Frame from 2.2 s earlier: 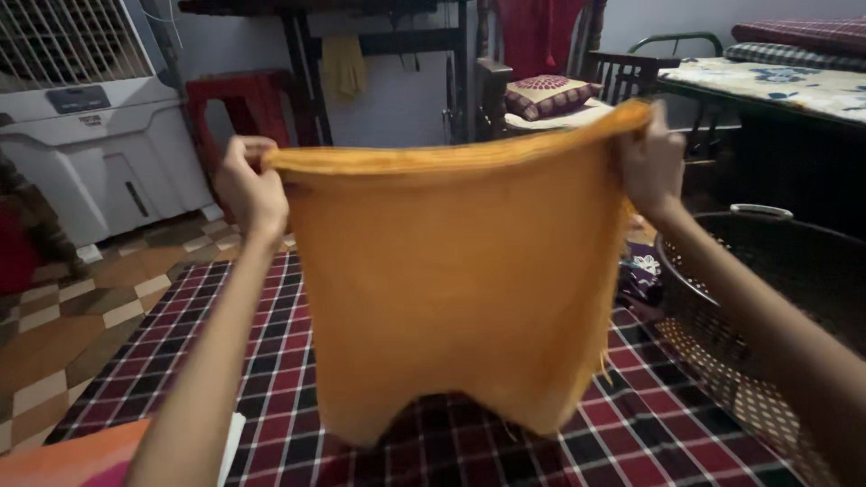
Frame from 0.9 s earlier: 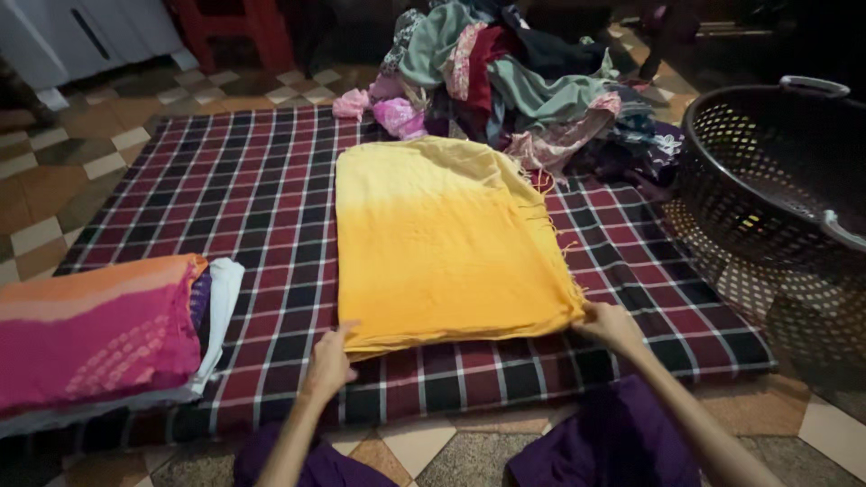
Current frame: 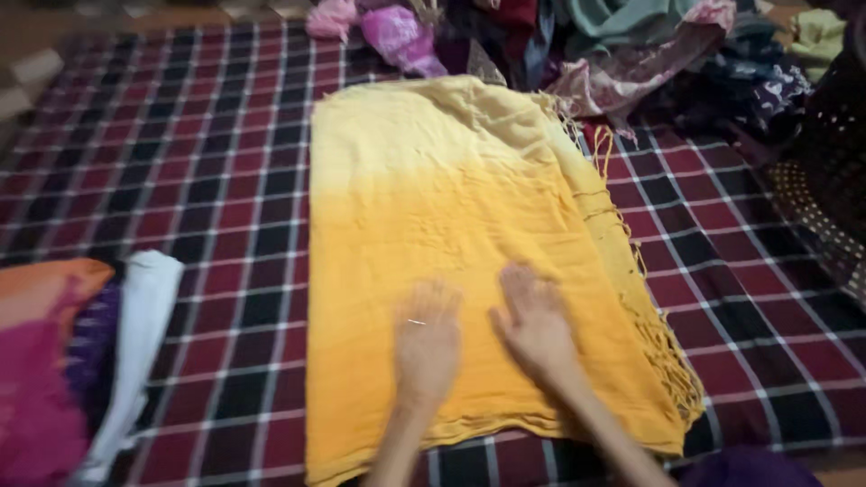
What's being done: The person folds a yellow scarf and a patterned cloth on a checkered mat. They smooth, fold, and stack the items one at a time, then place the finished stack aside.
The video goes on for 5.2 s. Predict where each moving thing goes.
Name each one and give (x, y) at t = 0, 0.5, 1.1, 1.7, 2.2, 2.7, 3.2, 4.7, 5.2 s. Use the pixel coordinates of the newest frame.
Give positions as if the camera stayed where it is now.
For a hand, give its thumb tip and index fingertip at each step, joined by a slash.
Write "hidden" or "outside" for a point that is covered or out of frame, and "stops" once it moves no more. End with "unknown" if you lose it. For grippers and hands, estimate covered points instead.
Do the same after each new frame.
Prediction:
yellow fringed scarf: (474, 271) (474, 271) (474, 271) (474, 271) (474, 271) (474, 271) (463, 242) (486, 302) (486, 302)
left hand: (457, 324)/(449, 284) (485, 308)/(468, 268) (444, 275)/(437, 239) (372, 203)/(358, 174) (379, 192)/(365, 163) (366, 293)/(340, 264) (355, 280)/(331, 275) (324, 267)/(327, 260) (369, 191)/(350, 164)
right hand: (495, 312)/(508, 271) (490, 315)/(495, 275) (499, 264)/(497, 231) (521, 187)/(528, 157) (529, 172)/(538, 143) (559, 269)/(574, 236) (570, 262)/(635, 242) (640, 243)/(634, 219) (559, 166)/(572, 139)

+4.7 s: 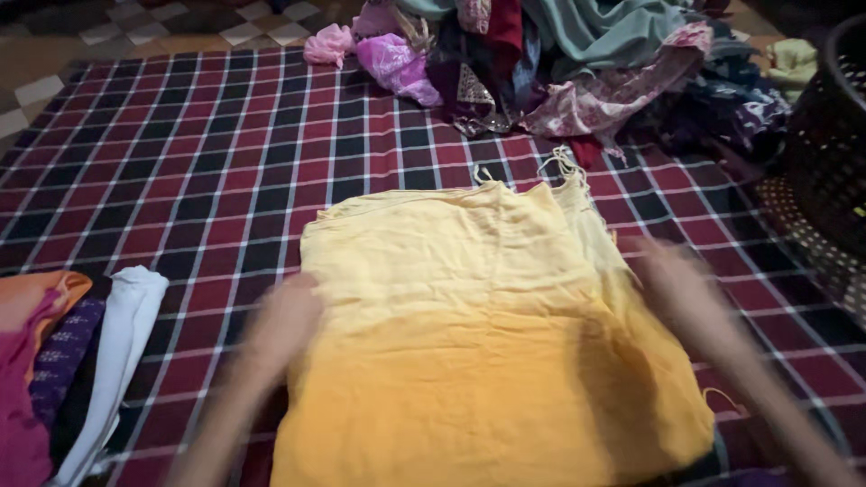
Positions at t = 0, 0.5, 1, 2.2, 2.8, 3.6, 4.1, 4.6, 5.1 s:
yellow fringed scarf: (480, 345) (480, 345) (480, 345) (480, 345) (480, 345) (454, 327) (455, 321) (455, 315) (469, 147)
left hand: (314, 302)/(318, 295) (363, 226)/(344, 199) (387, 224)/(382, 196) (439, 245)/(431, 215) (326, 241)/(309, 215) (338, 358)/(335, 361) (286, 295)/(304, 294) (262, 241)/(267, 228) outside
right hand: (635, 282)/(628, 257) (552, 203)/(565, 177) (503, 205)/(507, 180) (439, 240)/(439, 210) (562, 210)/(577, 186) (568, 349)/(594, 342) (625, 254)/(608, 258) (654, 220)/(632, 213) outside

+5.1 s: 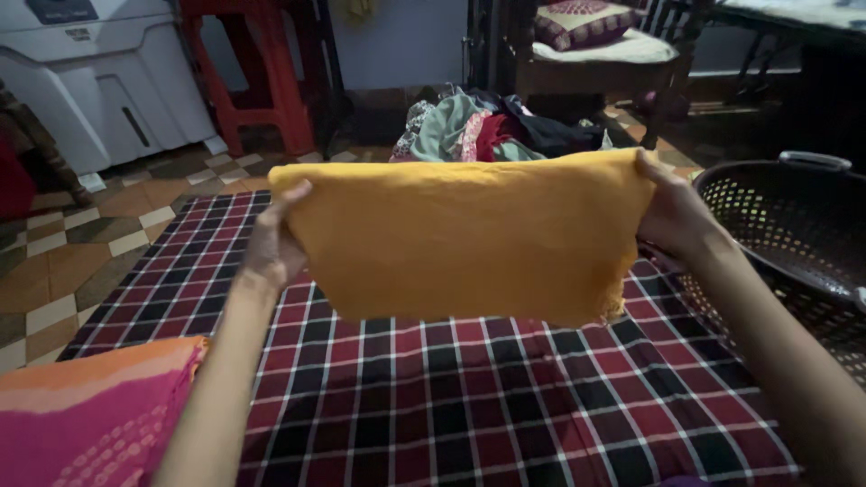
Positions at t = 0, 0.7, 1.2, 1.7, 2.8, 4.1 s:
yellow fringed scarf: (463, 241) (474, 292) (464, 269) (479, 372) (490, 372) (482, 375)
left hand: (299, 189)/(318, 183) (337, 203)/(344, 206) (345, 305)/(352, 305) (350, 461)/(344, 464) (460, 337)/(458, 314) (364, 298)/(366, 306)
right hand: (629, 158)/(601, 167) (585, 177)/(578, 183) (604, 273)/(593, 278) (598, 397)/(615, 405) (476, 336)/(473, 317) (483, 328)/(483, 305)

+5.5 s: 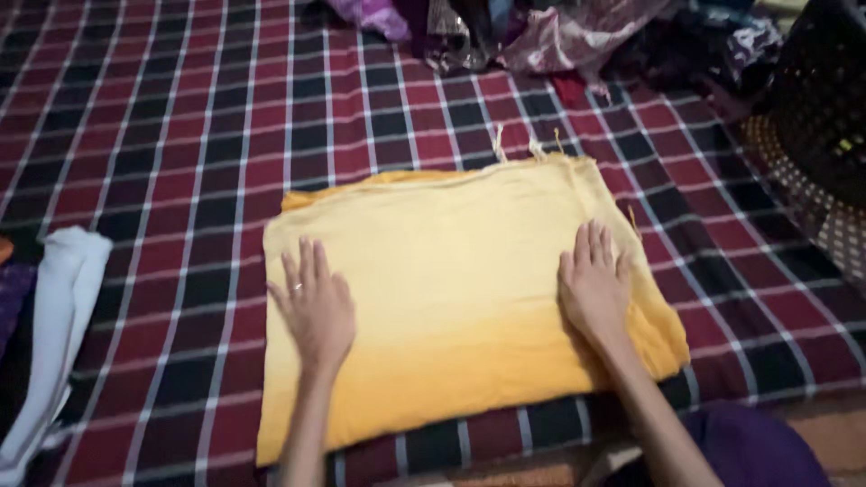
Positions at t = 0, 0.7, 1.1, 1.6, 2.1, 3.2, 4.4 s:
yellow fringed scarf: (463, 300) (463, 300) (463, 300) (463, 300) (463, 300) (524, 277) (541, 286)
left hand: (342, 278)/(317, 244) (427, 295)/(414, 255) (333, 228)/(308, 194) (359, 205)/(352, 172) (313, 280)/(265, 256) (620, 289)/(602, 236) (500, 307)/(491, 306)
right hand: (563, 261)/(584, 229) (489, 283)/(487, 245) (543, 203)/(553, 171) (446, 203)/(448, 169) (552, 240)/(572, 205) (600, 237)/(574, 247) (585, 252)/(577, 253)

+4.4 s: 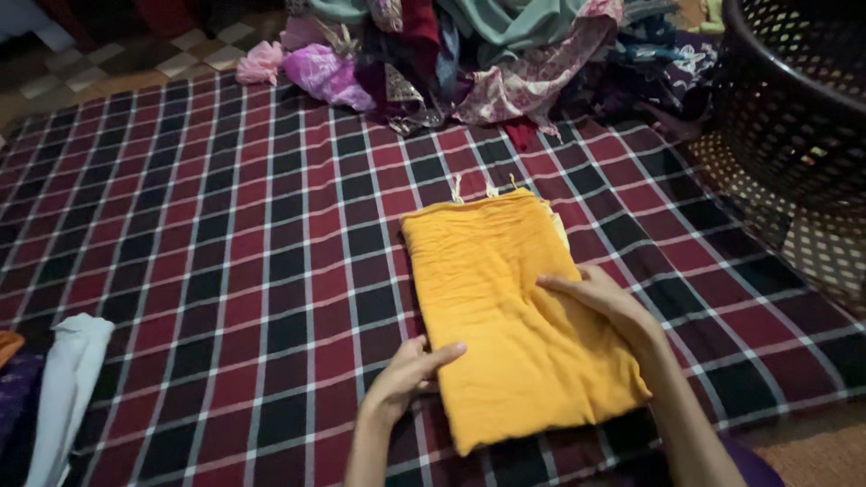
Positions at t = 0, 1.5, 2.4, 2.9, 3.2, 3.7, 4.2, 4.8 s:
yellow fringed scarf: (514, 318) (407, 355) (418, 346) (433, 350) (424, 348) (420, 350) (432, 349) (406, 352)
left hand: (462, 346)/(461, 344) (297, 345)/(259, 323) (347, 310)/(318, 279) (434, 317)/(411, 278) (428, 321)/(402, 283) (427, 323)/(404, 288) (429, 325)/(400, 290) (354, 325)/(339, 288)
right hand: (540, 284)/(540, 284) (507, 326)/(504, 272) (521, 242)/(519, 218) (523, 217)/(529, 216) (532, 307)/(559, 291) (571, 314)/(574, 322) (609, 302)/(621, 292) (458, 286)/(460, 247)

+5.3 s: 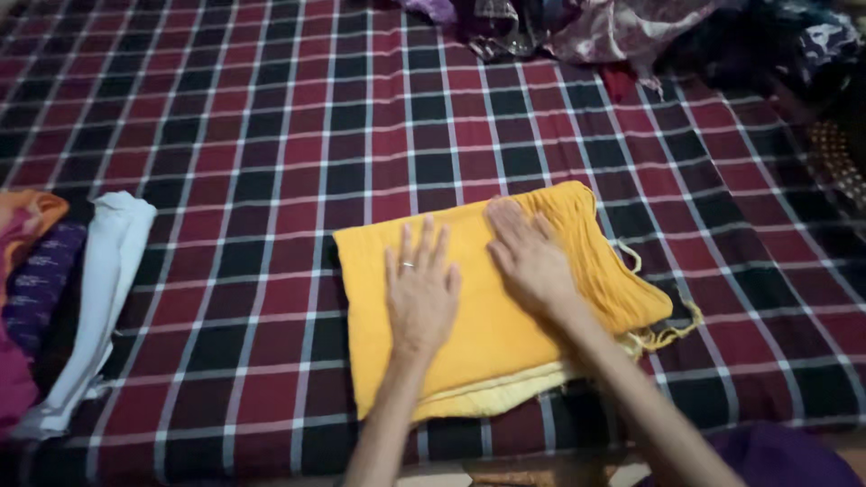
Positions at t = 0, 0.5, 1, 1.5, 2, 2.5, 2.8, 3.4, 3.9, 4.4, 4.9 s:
yellow fringed scarf: (480, 300) (480, 300) (473, 309) (464, 316) (525, 260) (488, 274) stops
left hand: (453, 274)/(437, 235) (477, 284)/(466, 240) (379, 295)/(327, 270) (371, 285)/(379, 280) (359, 291)/(371, 279) (460, 287)/(461, 260) (410, 273)/(397, 233) (454, 230)/(439, 195) (404, 230)/(386, 198) (417, 246)/(399, 210) (408, 249)/(390, 216)
right hand: (497, 258)/(496, 221) (479, 273)/(479, 233) (560, 261)/(592, 227) (557, 266)/(552, 256) (679, 235)/(687, 219) (483, 293)/(476, 260) (541, 266)/(545, 227) (483, 207)/(478, 179) (561, 209)/(577, 178) (595, 241)/(601, 207) (620, 303)/(628, 305)

